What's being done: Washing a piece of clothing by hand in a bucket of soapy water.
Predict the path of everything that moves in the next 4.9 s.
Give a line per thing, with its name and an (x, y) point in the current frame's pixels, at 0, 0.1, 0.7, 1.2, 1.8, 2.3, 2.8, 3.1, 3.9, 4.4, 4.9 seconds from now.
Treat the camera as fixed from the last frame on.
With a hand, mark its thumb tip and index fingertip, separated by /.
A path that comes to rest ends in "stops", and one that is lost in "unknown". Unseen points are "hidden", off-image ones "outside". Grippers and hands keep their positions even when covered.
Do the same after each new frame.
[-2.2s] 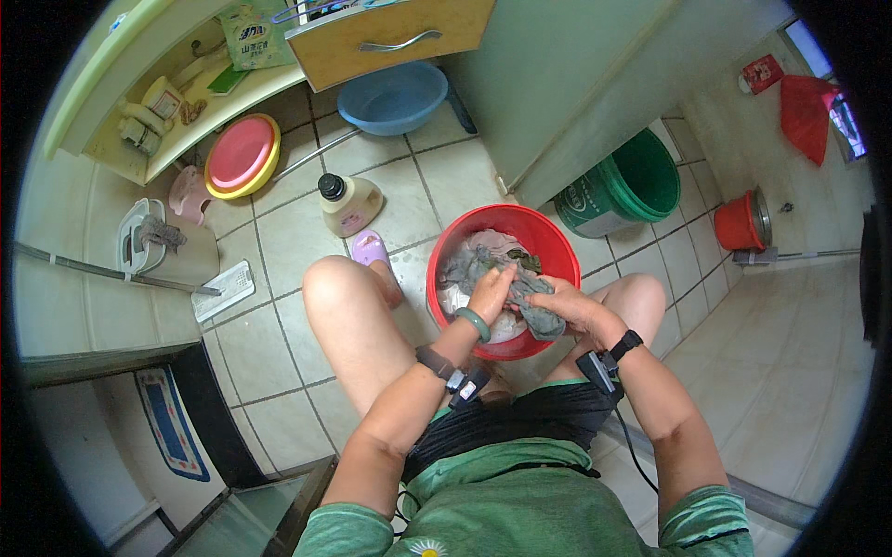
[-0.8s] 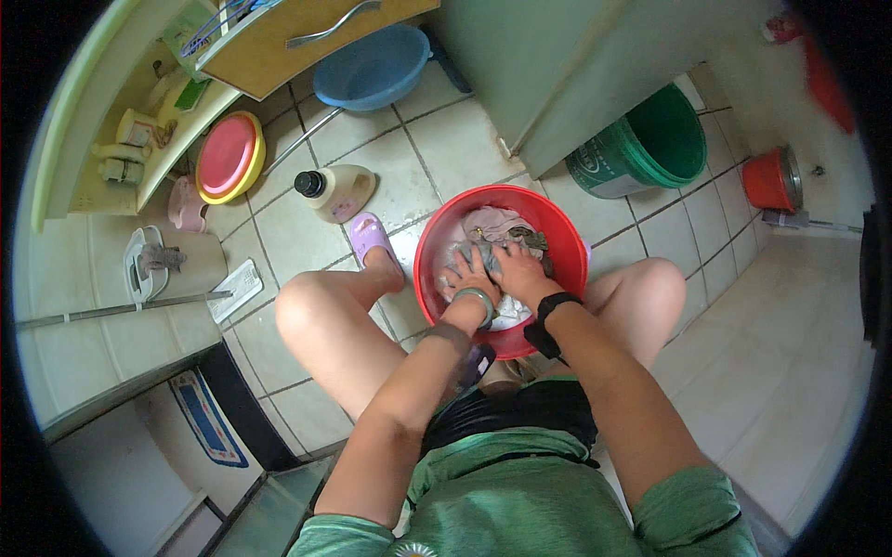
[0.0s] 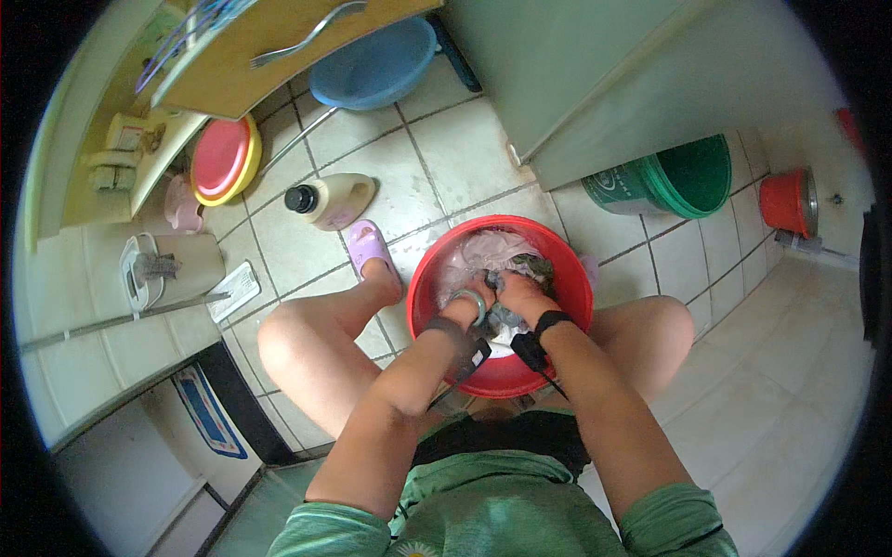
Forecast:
gray garment: (499, 304) (499, 302) (505, 298) (502, 308) (512, 281) (481, 294) (494, 291) (468, 300) (456, 302) (497, 321) (482, 303)
left hand: (492, 281)/(485, 275) (487, 270)/(474, 260) (484, 266)/(503, 266) (481, 269)/(495, 274) (488, 276)/(473, 264) (483, 267)/(503, 267) (474, 266)/(505, 278) (466, 267)/(494, 269) (503, 290)/(491, 272) (468, 264)/(496, 269) (460, 266)/(469, 267)
right hand: (501, 287)/(503, 281) (495, 272)/(502, 264) (501, 285)/(514, 280) (508, 282)/(517, 277) (540, 248)/(534, 251) (498, 273)/(507, 270) (525, 268)/(534, 256) (481, 300)/(488, 303) (475, 288)/(478, 277) (491, 315)/(492, 299) (487, 276)/(505, 262)

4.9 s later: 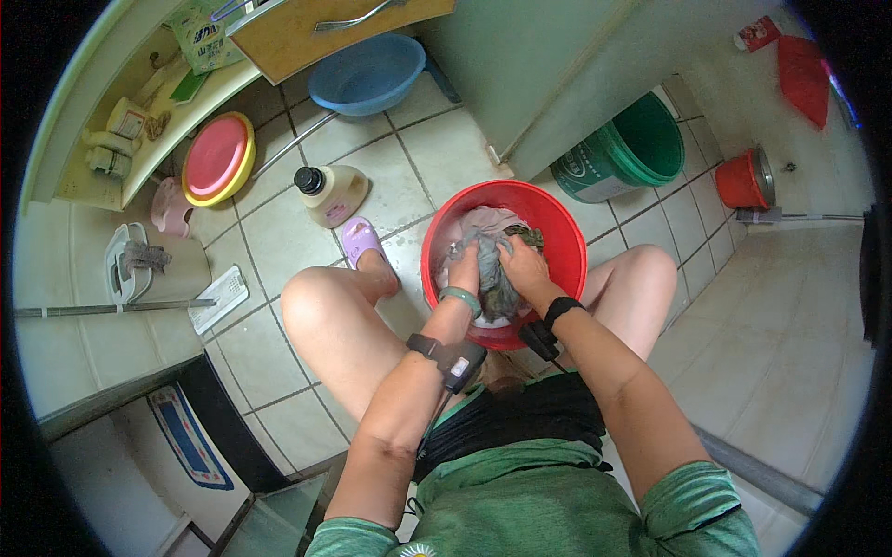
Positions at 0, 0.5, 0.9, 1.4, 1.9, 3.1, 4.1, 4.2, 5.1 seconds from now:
gray garment: (492, 276) (494, 264) (483, 277) (513, 265) (497, 258) (512, 253) (511, 276) (514, 277) (510, 260)
left hand: (470, 240)/(476, 247) (485, 282)/(469, 269) (478, 288)/(473, 282) (495, 237)/(507, 257) (494, 246)/(499, 253) (494, 248)/(506, 270) (497, 251)/(517, 257) (499, 248)/(518, 254) (467, 234)/(481, 237)
right hand: (497, 246)/(510, 237) (498, 274)/(496, 272) (491, 268)/(493, 270) (524, 255)/(524, 235) (509, 252)/(515, 255) (538, 239)/(545, 232) (525, 234)/(508, 240) (527, 239)/(514, 239) (533, 224)/(531, 226)

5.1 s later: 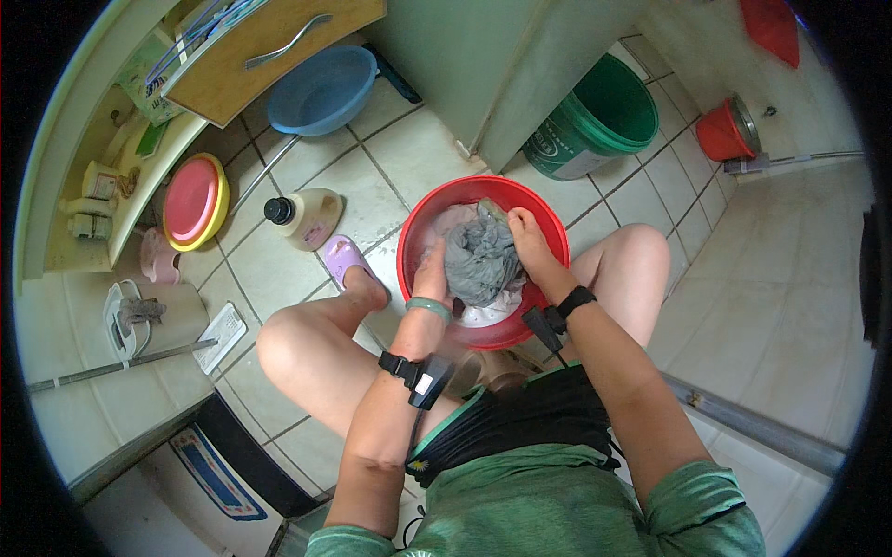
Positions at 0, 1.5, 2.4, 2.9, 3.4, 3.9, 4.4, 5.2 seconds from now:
gray garment: (479, 258) (488, 228) (460, 247) (470, 236) (513, 249) (478, 243) (447, 265) (479, 242)
left hand: (429, 241)/(445, 241) (425, 206)/(408, 194) (395, 162)/(390, 153) (412, 172)/(410, 160) (405, 177)/(408, 165) (419, 182)/(422, 171) (409, 175)/(408, 164) (414, 181)/(411, 170)
right hand: (495, 216)/(495, 218) (518, 196)/(509, 161) (448, 255)/(447, 245) (503, 207)/(487, 193) (594, 223)/(565, 168) (446, 259)/(441, 242) (457, 246)/(441, 235) (514, 224)/(500, 199)

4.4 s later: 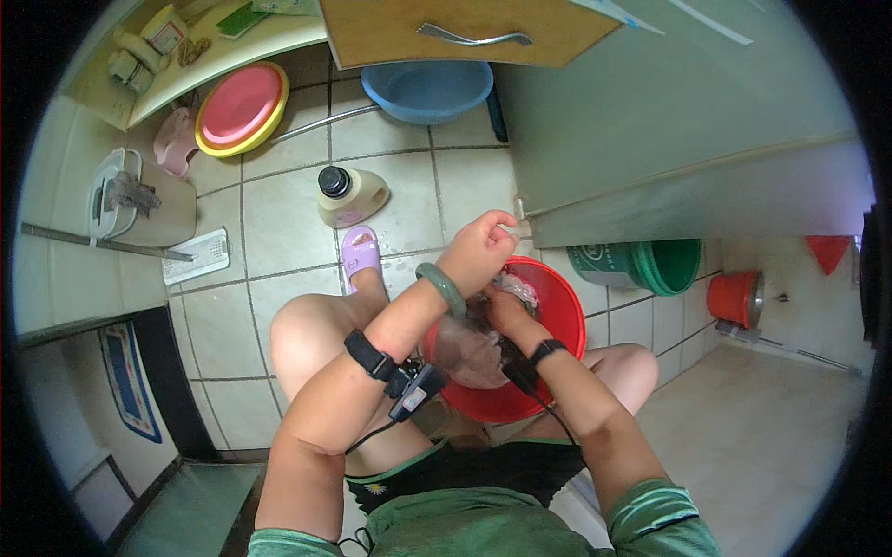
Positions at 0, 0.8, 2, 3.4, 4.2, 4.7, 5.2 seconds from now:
gray garment: (477, 309) (540, 327) (621, 363) (598, 346) (512, 297) (542, 312) (633, 321)
left hand: (522, 236)/(524, 222) (526, 247)/(525, 231) (529, 272)/(528, 262) (518, 264)/(518, 248) (509, 269)/(510, 256) (500, 293)/(509, 270) (545, 308)/(548, 286)
right hand: (495, 297)/(486, 279) (579, 331)/(579, 302) (691, 400)/(701, 349) (661, 362)/(663, 319) (492, 323)/(484, 301) (565, 319)/(552, 295) (683, 355)/(681, 322)

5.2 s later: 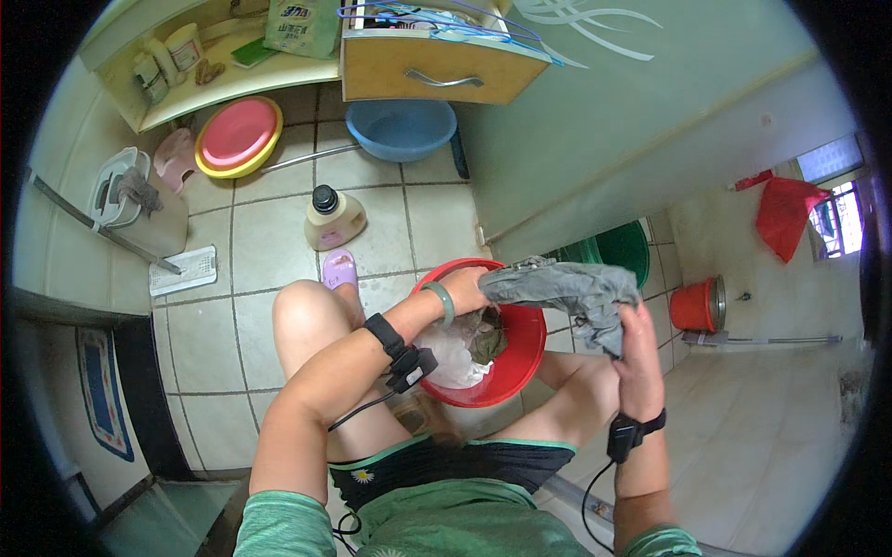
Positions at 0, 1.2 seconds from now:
gray garment: (569, 292) (500, 308)
left hand: (494, 299)/(495, 283) (479, 262)/(488, 265)
right hand: (615, 303)/(607, 279) (526, 301)/(504, 291)

